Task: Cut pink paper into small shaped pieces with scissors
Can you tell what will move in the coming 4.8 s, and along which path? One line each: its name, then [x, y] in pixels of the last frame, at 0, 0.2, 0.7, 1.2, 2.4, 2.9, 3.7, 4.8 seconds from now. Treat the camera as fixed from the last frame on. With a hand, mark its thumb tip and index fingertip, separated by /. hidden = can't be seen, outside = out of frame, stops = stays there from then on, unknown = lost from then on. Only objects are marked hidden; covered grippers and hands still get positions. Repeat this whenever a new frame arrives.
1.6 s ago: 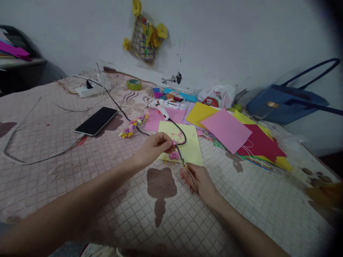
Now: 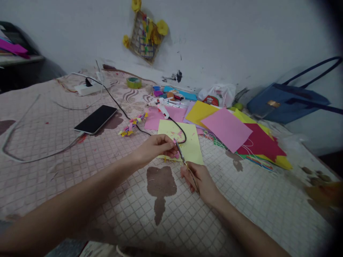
gold-handled scissors: [184, 161] [184, 161] [185, 161] [185, 162] [187, 162] [186, 164] [186, 162] [191, 155]
left hand: [175, 145]/[173, 147] [175, 144]/[174, 146] [174, 143]/[172, 145] [173, 143]/[171, 145] [172, 146]/[171, 147] [173, 147]/[170, 147] [173, 147]/[171, 147] [156, 140]/[155, 141]
right hand: [182, 167]/[185, 179] [182, 167]/[186, 180] [181, 168]/[187, 179] [185, 166]/[184, 180] [186, 165]/[187, 179] [185, 168]/[186, 181] [185, 166]/[188, 180] [189, 158]/[190, 171]

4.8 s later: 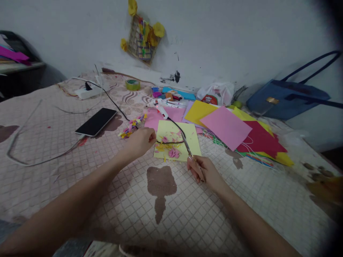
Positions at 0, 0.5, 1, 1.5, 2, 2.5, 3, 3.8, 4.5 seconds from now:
small pink paper piece: hidden hidden [173, 152] [182, 161] [182, 160] [183, 160] [183, 159] [182, 162] [182, 162]
left hand: [155, 140]/[154, 141] [171, 151]/[174, 150] [171, 150]/[173, 151] [182, 162]/[182, 157] [183, 157]/[181, 161] [183, 160]/[181, 164] stops
right hand: [188, 157]/[189, 170] [189, 155]/[188, 168] [189, 155]/[188, 167] [183, 161]/[183, 161] [186, 160]/[187, 164] stops

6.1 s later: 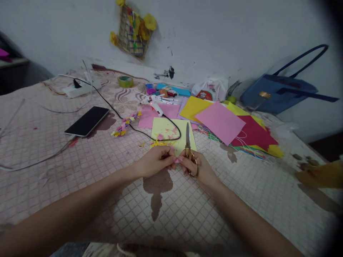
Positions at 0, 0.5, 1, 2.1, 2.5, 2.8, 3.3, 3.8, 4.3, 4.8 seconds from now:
gold-handled scissors: [188, 148] [191, 148] [180, 154] [180, 156] [180, 156] [180, 156] [180, 156] [179, 157] [187, 149] [184, 152]
small pink paper piece: [177, 161] [177, 156] [169, 139] [169, 140] [169, 140] [169, 140] [169, 139] [166, 140] [173, 160] [174, 164]
left hand: [179, 159]/[176, 164] [179, 155]/[176, 160] [168, 140]/[167, 143] [168, 140]/[167, 142] [169, 140]/[167, 142] [168, 139]/[166, 142] [168, 139]/[167, 141] [166, 140]/[164, 142] [174, 158]/[172, 161] [175, 162]/[174, 164]
right hand: [179, 157]/[182, 163] [181, 154]/[182, 162] [179, 159]/[178, 171] [177, 161]/[182, 172] [177, 162]/[181, 172] [177, 162]/[181, 173] [178, 161]/[181, 172] [177, 163]/[183, 174] [178, 159]/[178, 164] [177, 161]/[180, 168]

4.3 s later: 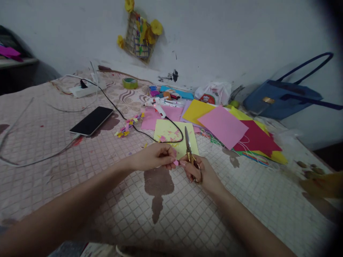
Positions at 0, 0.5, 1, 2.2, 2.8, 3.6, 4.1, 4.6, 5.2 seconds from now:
gold-handled scissors: [189, 152] [187, 155] [182, 161] [182, 160] [187, 153] [182, 160] [182, 161] [182, 161] [186, 154]
small pink paper piece: [176, 163] [176, 167] [170, 144] [170, 144] [176, 167] [170, 146] [169, 146] [169, 146] [177, 167]
left hand: [177, 160]/[175, 163] [178, 164]/[176, 167] [170, 143]/[168, 144] [169, 143]/[167, 144] [179, 166]/[176, 169] [171, 145]/[168, 147] [170, 145]/[167, 146] [169, 145]/[167, 146] [179, 164]/[177, 168]
right hand: [181, 162]/[180, 167] [180, 163]/[182, 171] [181, 164]/[181, 177] [180, 166]/[182, 177] [179, 164]/[182, 170] [181, 166]/[182, 178] [180, 165]/[184, 178] [180, 165]/[185, 178] [178, 167]/[180, 169]

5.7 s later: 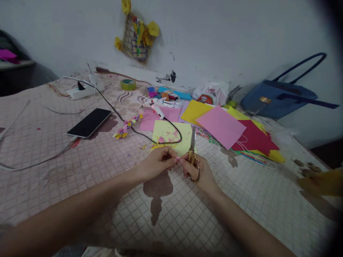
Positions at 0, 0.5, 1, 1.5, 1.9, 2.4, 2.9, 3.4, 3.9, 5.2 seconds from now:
gold-handled scissors: [192, 151] [187, 153] [192, 150] [179, 158] [178, 159] stops
small pink paper piece: [178, 160] [178, 166] [176, 156] [170, 143] stops
left hand: [180, 160]/[177, 162] [179, 167]/[175, 168] [178, 155]/[175, 158] [172, 145]/[170, 147] stops
right hand: [181, 160]/[181, 163] [178, 165]/[181, 169] [186, 155]/[182, 164] [177, 163]/[177, 176] [176, 164]/[178, 177] stops

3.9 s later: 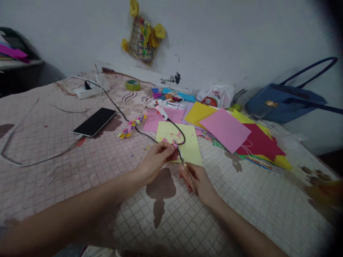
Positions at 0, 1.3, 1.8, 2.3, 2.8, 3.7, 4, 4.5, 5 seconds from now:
right hand: [180, 166]/[182, 180] [181, 167]/[184, 181] [181, 167]/[185, 180] [182, 167]/[185, 180] [182, 167]/[185, 179] [182, 167]/[185, 180] [182, 167]/[185, 180] [181, 168]/[186, 181] [182, 169]/[190, 179]

